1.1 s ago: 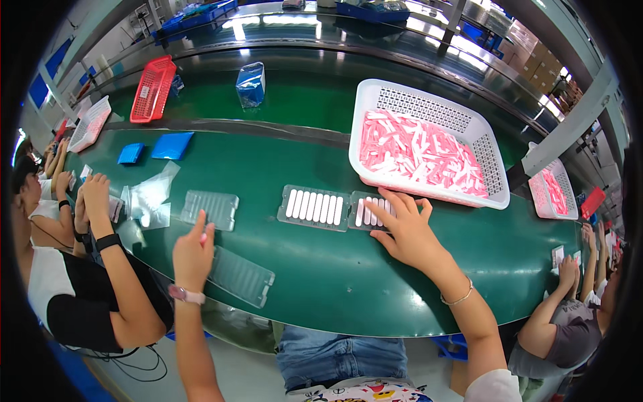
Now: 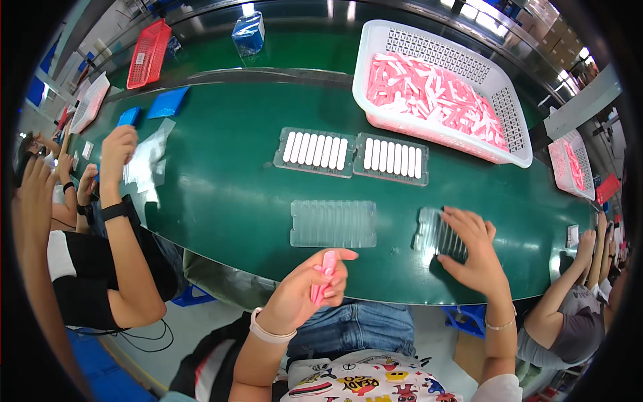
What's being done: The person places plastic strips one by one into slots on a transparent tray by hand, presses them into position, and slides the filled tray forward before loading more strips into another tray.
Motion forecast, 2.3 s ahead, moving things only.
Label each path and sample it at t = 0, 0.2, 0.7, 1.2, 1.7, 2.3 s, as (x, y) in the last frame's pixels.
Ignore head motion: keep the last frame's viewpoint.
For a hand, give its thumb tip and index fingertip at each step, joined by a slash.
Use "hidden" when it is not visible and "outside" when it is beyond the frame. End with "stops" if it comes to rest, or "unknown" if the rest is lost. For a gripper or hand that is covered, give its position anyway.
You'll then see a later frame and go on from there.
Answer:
empty clear slotted tray: (445, 234) (404, 229) (409, 222) stops
bunch of pink plastic strips: (323, 277) (337, 284) (363, 274) (371, 265) (368, 261) (369, 256)
single pink and white strip: hidden hidden hidden (390, 289) (382, 284) (394, 263)
left hand: (331, 272)/(350, 251) (347, 280)/(371, 264) (370, 272)/(386, 261) (370, 261)/(385, 267) (365, 252)/(383, 256) (367, 249)/(385, 247)
right hand: (446, 261)/(447, 218) (408, 254)/(401, 215) (387, 263)/(387, 258) (402, 283)/(396, 272) (385, 292)/(382, 272) (401, 281)/(395, 274)

